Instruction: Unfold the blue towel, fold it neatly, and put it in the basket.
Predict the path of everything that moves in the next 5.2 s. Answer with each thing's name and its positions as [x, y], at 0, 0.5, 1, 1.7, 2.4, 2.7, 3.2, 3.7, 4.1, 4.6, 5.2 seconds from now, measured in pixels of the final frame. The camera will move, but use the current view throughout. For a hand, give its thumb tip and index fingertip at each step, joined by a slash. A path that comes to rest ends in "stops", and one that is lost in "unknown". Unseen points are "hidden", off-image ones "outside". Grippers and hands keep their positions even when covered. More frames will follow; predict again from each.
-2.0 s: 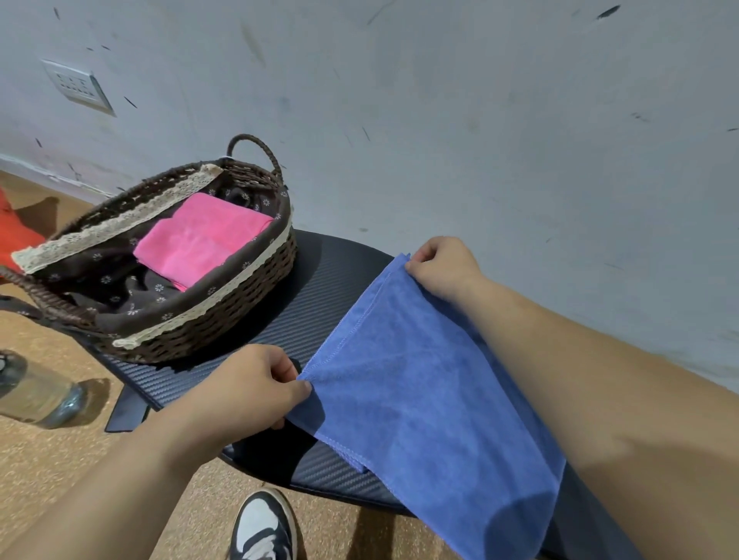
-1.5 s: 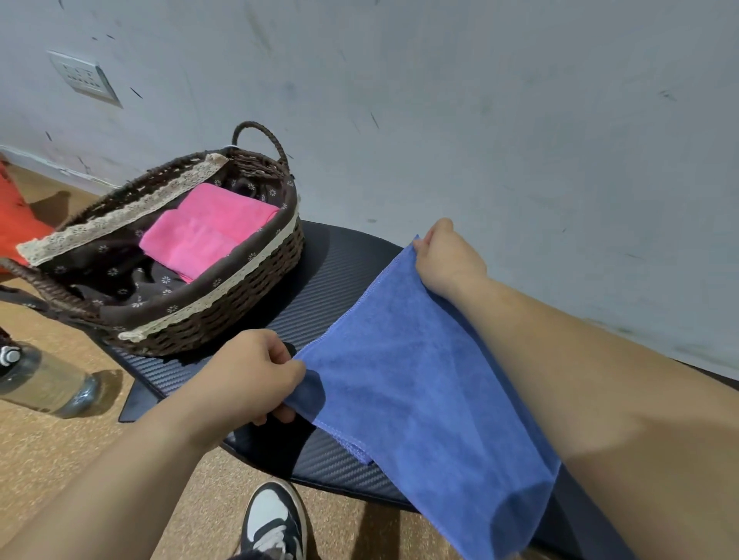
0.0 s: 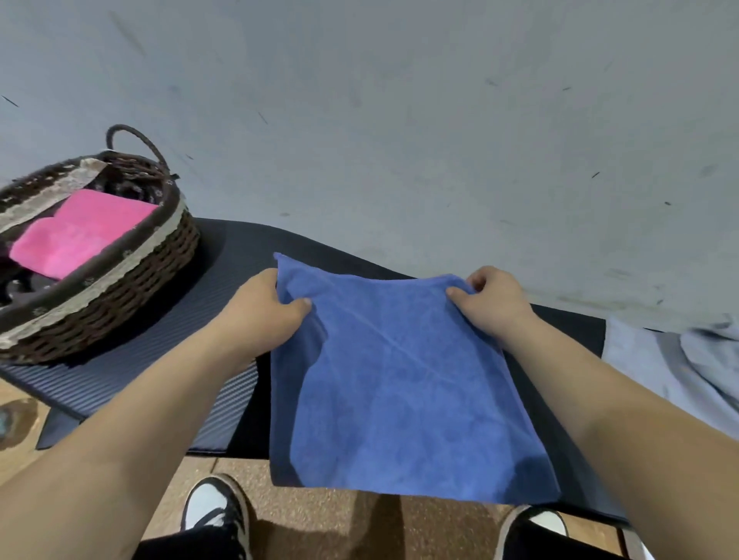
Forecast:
blue towel: [398, 387] [404, 388] [395, 391] [390, 387] [389, 374] [394, 367] [408, 370] [398, 366] [404, 373] [406, 417] [396, 383]
left hand: [305, 296]/[308, 290] [314, 301]/[288, 281] [313, 319]/[300, 314] [308, 402]/[249, 411] [273, 380]/[249, 364] [376, 388]/[360, 322] [374, 341]/[365, 293] [343, 500]/[316, 429] [293, 455]/[304, 453] [280, 431]/[268, 443] [298, 335]/[285, 345]
right hand: [453, 289]/[466, 294] [482, 285]/[501, 269] [378, 356]/[388, 308] [380, 341]/[383, 305] [377, 336]/[393, 284] [398, 365]/[425, 314] [458, 343]/[462, 304] [401, 419]/[436, 408] [454, 478]/[456, 466] [546, 495]/[572, 483] [481, 343]/[483, 350]

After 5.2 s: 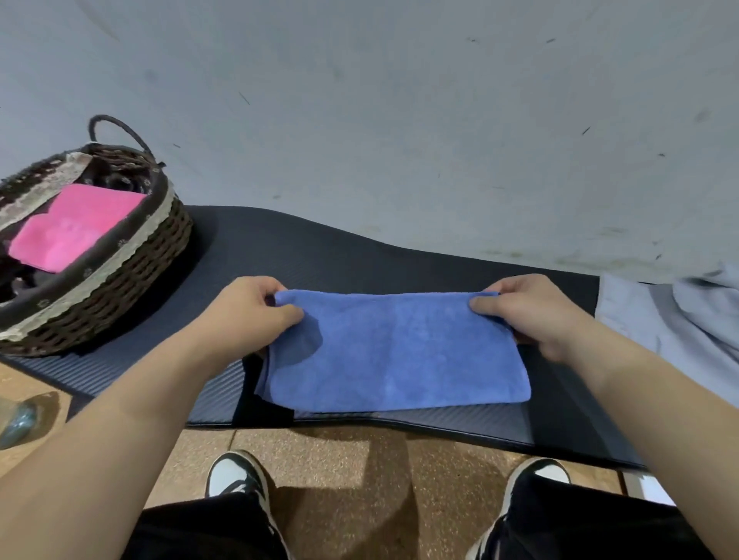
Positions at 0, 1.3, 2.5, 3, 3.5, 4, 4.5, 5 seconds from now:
blue towel: [393, 350] [378, 350] [437, 379] [430, 365] [432, 365] [422, 366] [433, 369] [445, 354]
left hand: [295, 310]/[283, 321] [332, 328]/[306, 279] [449, 308]/[432, 306] [421, 326]/[415, 302] [438, 396]/[425, 315] [405, 344]/[397, 347] [446, 329]/[420, 297] [457, 364]/[454, 330]
right hand: [473, 306]/[476, 313] [404, 359]/[411, 299] [459, 308]/[458, 332] [454, 332]/[469, 344] [442, 339]/[452, 294] [433, 386]/[432, 297] [422, 392]/[424, 358] [448, 303]/[448, 319]

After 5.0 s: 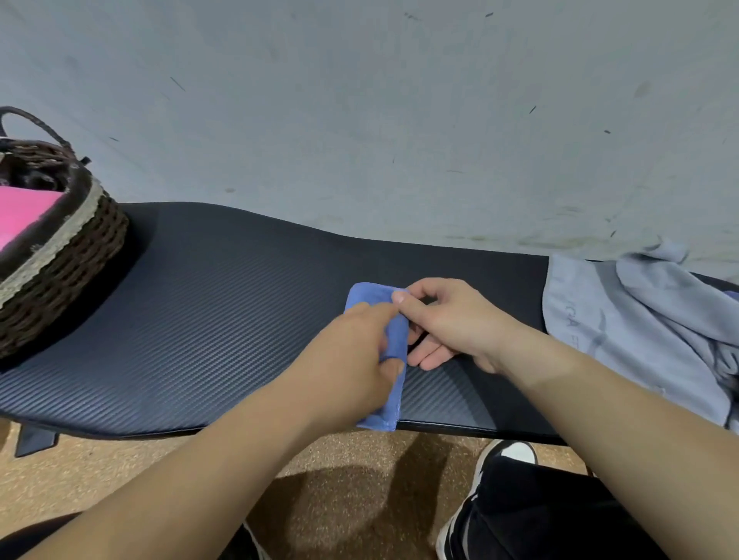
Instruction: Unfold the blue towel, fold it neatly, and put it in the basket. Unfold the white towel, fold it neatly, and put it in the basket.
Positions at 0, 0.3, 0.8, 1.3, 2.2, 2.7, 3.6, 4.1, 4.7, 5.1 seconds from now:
blue towel: [390, 344] [376, 350] [319, 325] [143, 251] outside outside outside outside stops
white towel with yoga fitness logo: [649, 323] [649, 323] [649, 323] [649, 323] [649, 323] [649, 323] [649, 323] [649, 323] [649, 323] outside
left hand: [400, 354]/[398, 319] [394, 368]/[352, 347] [298, 353]/[308, 302] outside/[31, 241] outside outside outside [285, 281]/[285, 296] [443, 316]/[444, 316] [439, 337]/[445, 331]
right hand: [392, 292]/[395, 308] [396, 297]/[397, 313] [353, 302]/[334, 306] [134, 257]/[132, 258] outside outside outside [299, 297]/[296, 314] [607, 284]/[635, 257] [667, 296]/[653, 297]

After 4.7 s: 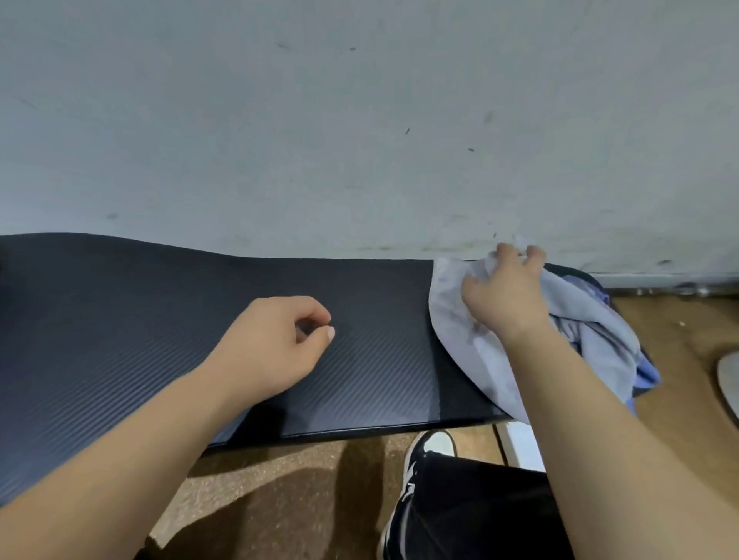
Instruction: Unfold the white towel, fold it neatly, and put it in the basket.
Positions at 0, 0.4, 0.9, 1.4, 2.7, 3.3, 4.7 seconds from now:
white towel with yoga fitness logo: [554, 323] [583, 330] [585, 250] [355, 345] [255, 362] [269, 347] [162, 373]
left hand: [330, 325]/[332, 325] [328, 345]/[333, 339] [492, 281]/[481, 241] [253, 273]/[255, 268] [51, 369]/[79, 363] [169, 318]/[167, 318] [112, 363]/[95, 340]
right hand: [473, 279]/[494, 254] [519, 284]/[511, 286] [496, 142]/[475, 161] [339, 325]/[352, 277] [253, 357]/[271, 298] [205, 383]/[225, 366] [133, 316]/[160, 277]

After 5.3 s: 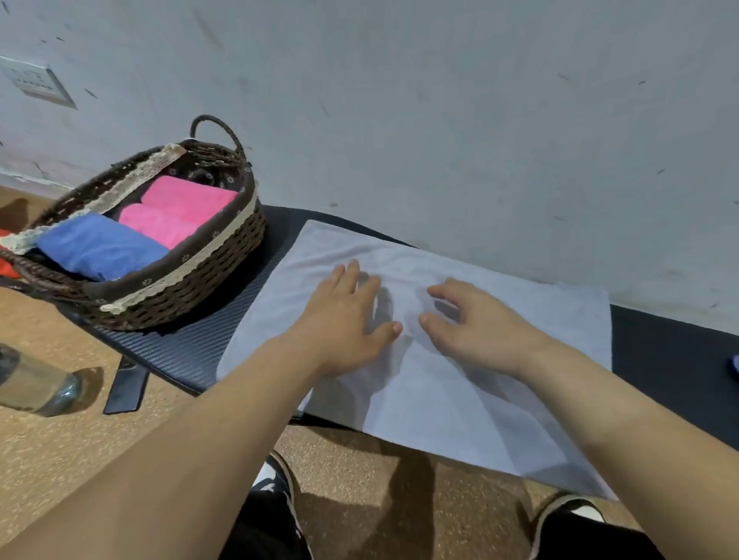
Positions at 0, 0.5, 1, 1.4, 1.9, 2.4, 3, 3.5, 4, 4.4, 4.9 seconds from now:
white towel with yoga fitness logo: [427, 352] [411, 340] [392, 328] [389, 330] [459, 349] [492, 327] [503, 352] [473, 363] [453, 355] [477, 359] [551, 371]
left hand: [399, 319]/[375, 269] [568, 366]/[559, 346] [487, 343]/[468, 331] [535, 389]/[500, 370] [661, 378]/[639, 383] [655, 347]/[637, 336] [652, 366]/[649, 352] [719, 525]/[668, 446] [677, 455]/[670, 477] outside/[711, 495] outside
right hand: [420, 317]/[428, 292] [617, 359]/[601, 357] [554, 329]/[552, 329] [529, 314]/[535, 331] [693, 293]/[704, 319] [681, 396]/outside [721, 479]/outside [690, 368]/[729, 388] [645, 316]/[678, 317] [707, 321]/[687, 311] outside

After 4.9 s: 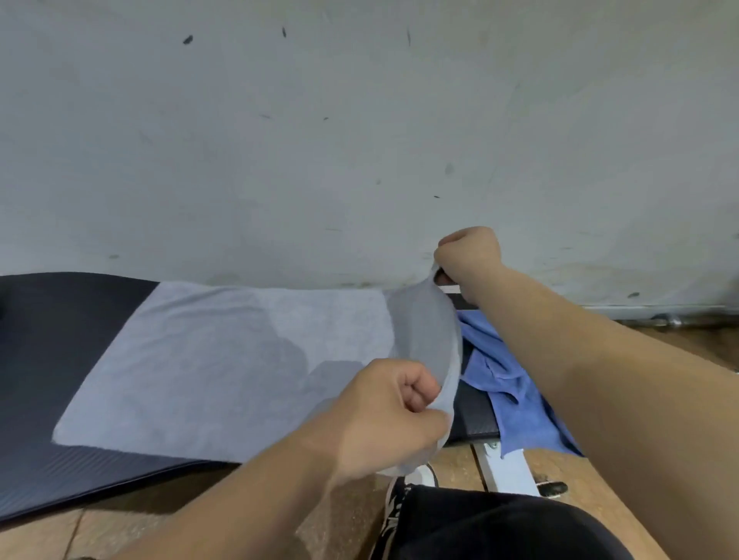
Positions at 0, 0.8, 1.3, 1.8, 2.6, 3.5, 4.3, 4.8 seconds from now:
white towel with yoga fitness logo: [266, 369] [188, 383] [196, 381] [193, 379] [213, 390] [190, 401] [192, 405] [181, 404]
left hand: [443, 419]/[438, 416] [61, 399]/[31, 410] [48, 396]/[31, 429] [30, 414]/[24, 431] [70, 421]/[50, 418] [10, 433]/[4, 436] [17, 429]/[4, 439] [15, 417]/outside
right hand: [443, 265]/[442, 265] [176, 269]/[165, 259] [164, 272]/[160, 275] [168, 270]/[157, 247] [206, 371]/[230, 328] [186, 288]/[188, 278] [191, 273]/[190, 274] [177, 272]/[189, 271]

